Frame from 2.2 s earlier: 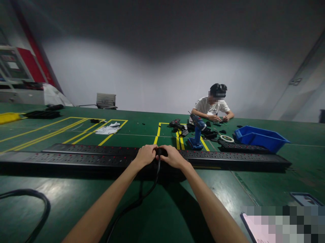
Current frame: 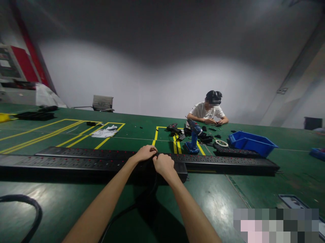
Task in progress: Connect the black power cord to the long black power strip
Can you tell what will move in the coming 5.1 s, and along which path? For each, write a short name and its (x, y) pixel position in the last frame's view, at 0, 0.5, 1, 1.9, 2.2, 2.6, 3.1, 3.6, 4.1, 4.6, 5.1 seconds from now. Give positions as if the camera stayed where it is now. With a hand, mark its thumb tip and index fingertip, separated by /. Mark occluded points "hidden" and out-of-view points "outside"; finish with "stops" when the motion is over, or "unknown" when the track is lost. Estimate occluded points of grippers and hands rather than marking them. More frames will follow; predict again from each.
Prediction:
black power cord with plug: hidden (148, 195) (147, 197) (145, 196) (146, 196) (146, 195) (146, 194) (146, 192) (147, 194) (175, 174) (174, 186)

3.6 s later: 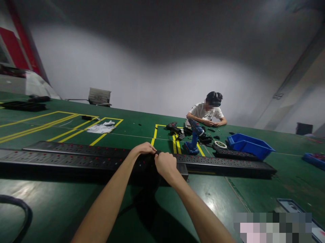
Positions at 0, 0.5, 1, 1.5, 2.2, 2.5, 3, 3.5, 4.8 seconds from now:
black power cord with plug: (146, 194) (147, 196) (180, 178) (176, 188) (174, 191) (162, 188) (164, 194) (153, 209) (153, 209)
right hand: (157, 155)/(161, 158) (157, 157)/(161, 161) (229, 82)/(220, 101) (181, 130)/(185, 140) (178, 134)/(181, 144) (186, 144)/(187, 152) (195, 168)/(201, 173) (180, 203)/(172, 186) (149, 203)/(138, 192)

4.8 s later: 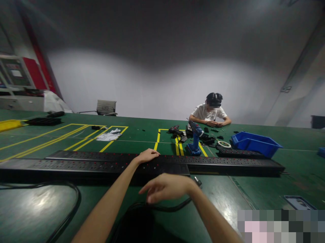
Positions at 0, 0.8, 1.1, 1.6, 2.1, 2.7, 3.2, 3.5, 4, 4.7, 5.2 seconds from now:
black power cord with plug: (155, 207) (155, 207) (155, 207) (155, 207) (155, 207) (155, 207) (155, 215) (150, 207) (142, 199) (142, 200) (147, 199)
left hand: (159, 154)/(160, 155) (160, 154)/(158, 155) (158, 154)/(156, 155) (155, 154)/(153, 155) (153, 154)/(152, 155) stops
right hand: (150, 197)/(141, 189) (204, 153)/(203, 156) (201, 152)/(201, 156) (198, 152)/(197, 156) (196, 152)/(196, 156) (202, 176)/(201, 172) (191, 180)/(189, 172) (164, 158)/(166, 154) (157, 155)/(160, 154) (156, 155)/(158, 153) (157, 154)/(156, 153)

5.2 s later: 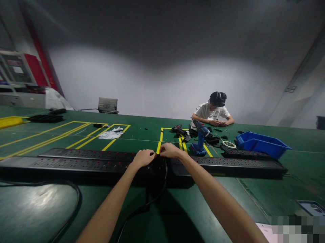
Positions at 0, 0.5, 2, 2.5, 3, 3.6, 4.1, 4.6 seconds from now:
left hand: (156, 154)/(155, 156) (157, 154)/(155, 156) (177, 145)/(171, 144) (175, 146)/(169, 145) (171, 142)/(172, 141) (163, 158)/(165, 156) stops

